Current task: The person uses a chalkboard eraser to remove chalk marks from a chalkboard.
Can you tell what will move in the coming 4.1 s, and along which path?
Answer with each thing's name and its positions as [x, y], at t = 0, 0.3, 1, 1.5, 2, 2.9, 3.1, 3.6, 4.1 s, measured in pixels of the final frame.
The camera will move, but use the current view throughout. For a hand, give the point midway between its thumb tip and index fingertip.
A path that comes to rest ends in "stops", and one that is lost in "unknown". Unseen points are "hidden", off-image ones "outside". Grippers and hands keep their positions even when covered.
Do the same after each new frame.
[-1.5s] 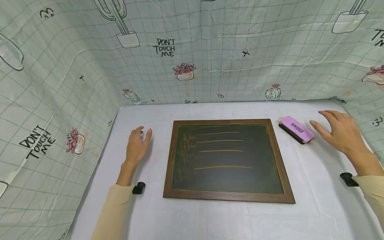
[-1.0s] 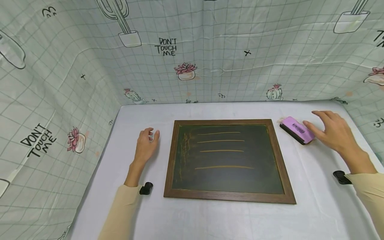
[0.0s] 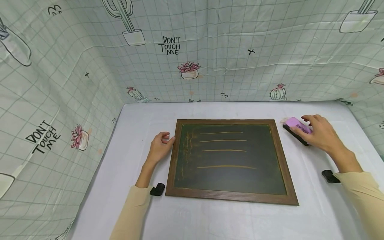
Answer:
purple chalkboard eraser: [299, 131] [299, 130] [299, 129] [299, 127] [295, 124] [278, 125] [273, 125] [263, 127] [257, 128]
right hand: [297, 124] [295, 125] [297, 128] [296, 127] [292, 125] [276, 126] [270, 127] [261, 129] [253, 129]

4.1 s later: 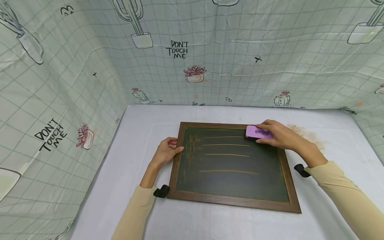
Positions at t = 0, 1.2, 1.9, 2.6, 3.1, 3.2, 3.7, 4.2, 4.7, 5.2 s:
purple chalkboard eraser: [260, 133] [255, 136] [248, 136] [239, 135] [233, 135] [232, 135] [225, 135] [219, 136] [213, 135] [214, 135]
right hand: [257, 134] [251, 136] [243, 136] [235, 136] [229, 136] [228, 136] [222, 136] [216, 136] [210, 137] [211, 137]

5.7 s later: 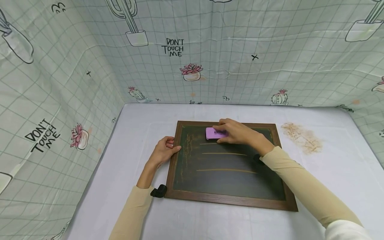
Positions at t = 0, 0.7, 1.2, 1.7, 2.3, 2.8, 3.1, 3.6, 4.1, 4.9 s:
purple chalkboard eraser: [219, 134] [229, 134] [237, 134] [245, 134] [253, 135] [261, 139] [262, 141] [256, 143] [251, 142] [239, 141]
right hand: [215, 135] [225, 135] [233, 135] [241, 135] [249, 136] [257, 139] [259, 142] [252, 145] [247, 144] [236, 142]

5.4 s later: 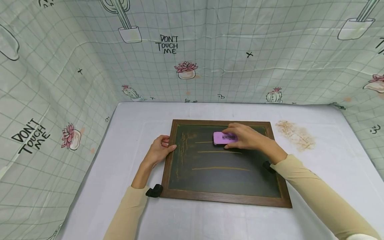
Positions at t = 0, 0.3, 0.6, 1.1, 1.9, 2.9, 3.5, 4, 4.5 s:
purple chalkboard eraser: [227, 139] [222, 139] [220, 139] [213, 139] [204, 140] [215, 140] [224, 140] [233, 141] [241, 141]
right hand: [225, 141] [220, 140] [217, 140] [210, 141] [202, 142] [212, 142] [222, 142] [230, 142] [238, 143]

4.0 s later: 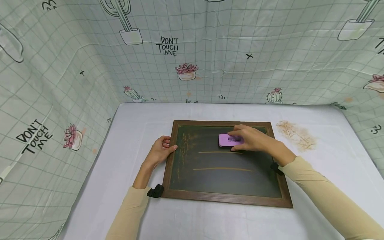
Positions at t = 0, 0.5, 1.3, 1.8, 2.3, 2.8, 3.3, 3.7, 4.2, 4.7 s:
purple chalkboard eraser: [233, 141] [241, 141] [252, 143] [251, 149] [249, 150] [245, 149] [239, 148] [235, 148] [228, 148] [221, 149]
right hand: [230, 142] [238, 143] [248, 145] [249, 151] [245, 152] [241, 151] [236, 151] [232, 150] [225, 151] [218, 151]

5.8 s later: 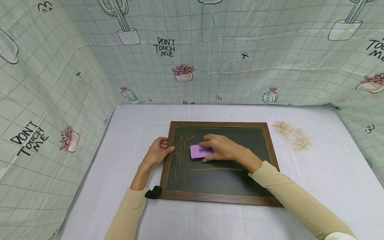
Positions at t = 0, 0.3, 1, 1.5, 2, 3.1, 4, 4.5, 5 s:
purple chalkboard eraser: [204, 151] [203, 152] [211, 152] [220, 152] [227, 152] [247, 155] [249, 164] [248, 165] [244, 165]
right hand: [202, 153] [201, 154] [209, 153] [217, 154] [225, 154] [244, 156] [247, 166] [246, 167] [241, 167]

